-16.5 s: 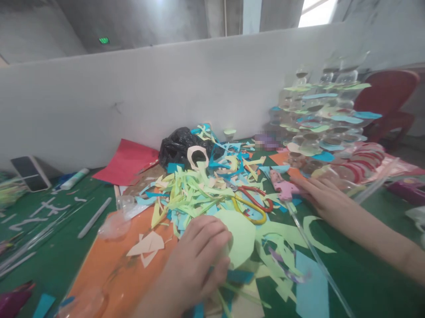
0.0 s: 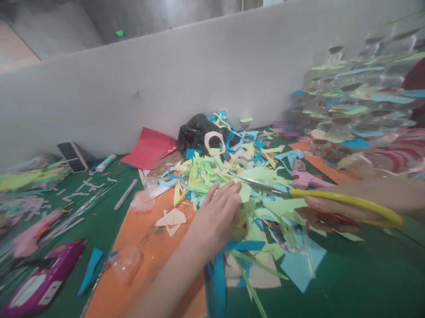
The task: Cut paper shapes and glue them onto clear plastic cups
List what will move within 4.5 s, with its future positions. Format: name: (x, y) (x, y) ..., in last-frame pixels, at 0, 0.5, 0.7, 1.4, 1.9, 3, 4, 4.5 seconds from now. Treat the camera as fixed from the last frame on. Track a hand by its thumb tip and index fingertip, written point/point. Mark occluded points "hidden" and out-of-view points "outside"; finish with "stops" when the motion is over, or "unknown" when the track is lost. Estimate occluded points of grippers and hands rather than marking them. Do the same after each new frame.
scissors with red and yellow handles: hidden (302, 201) (293, 194) (264, 189) hidden (264, 193) stops
clear plastic cup piece with light green paper top: (240, 196) (240, 197) (241, 197) (225, 187) (223, 166) (234, 143) (251, 144) (276, 155)
left hand: (233, 205)/(243, 205) (228, 207)/(243, 208) (228, 209)/(245, 210) (230, 195)/(220, 175) (231, 171)/(213, 151) (242, 143)/(222, 128) (256, 163)/(246, 150) (257, 160)/(257, 158)

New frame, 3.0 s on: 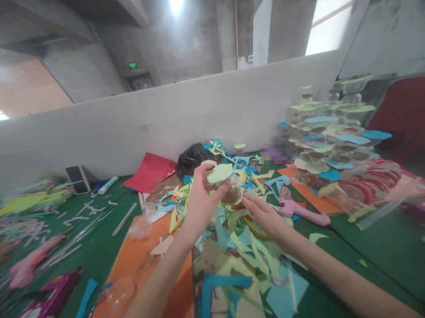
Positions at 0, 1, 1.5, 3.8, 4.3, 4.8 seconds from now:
clear plastic cup piece with light green paper top: (224, 181) (239, 180) (259, 190) (408, 113) (357, 120) (356, 118)
left hand: (229, 182)/(214, 167) (243, 198)/(235, 185) (243, 196)/(243, 193) (231, 202)/(233, 202) unknown
right hand: (239, 199)/(234, 206) (245, 199)/(248, 180) (244, 202)/(241, 187) (368, 126)/(380, 124) (342, 132)/(355, 130) (343, 132)/(367, 132)

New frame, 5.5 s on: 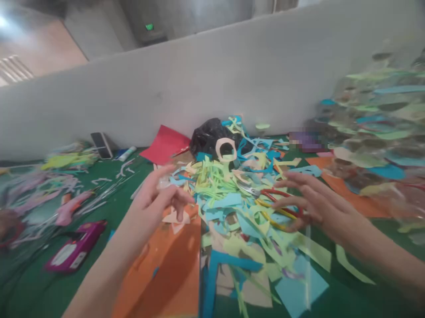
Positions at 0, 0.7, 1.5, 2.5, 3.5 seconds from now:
small clear plastic cup: (149, 202) (149, 202) (149, 202) hidden (161, 188)
left hand: (180, 184)/(176, 167) (232, 252)/(247, 252) (218, 233)/(224, 239) unknown
right hand: (296, 187)/(280, 175) (240, 306)/(235, 306) (245, 304)/(227, 305) (268, 282)/(257, 280) (265, 274)/(254, 274)

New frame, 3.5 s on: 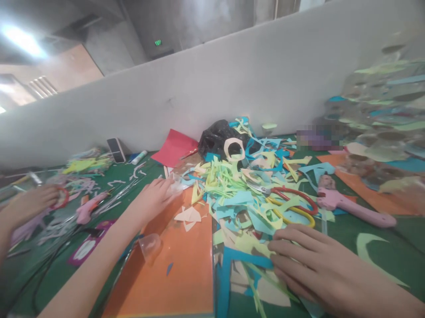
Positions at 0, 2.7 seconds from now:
small clear plastic cup: (173, 187) (169, 203)
left hand: (174, 194)/(175, 189) outside
right hand: (282, 266)/(270, 268) (205, 299)/(210, 294)

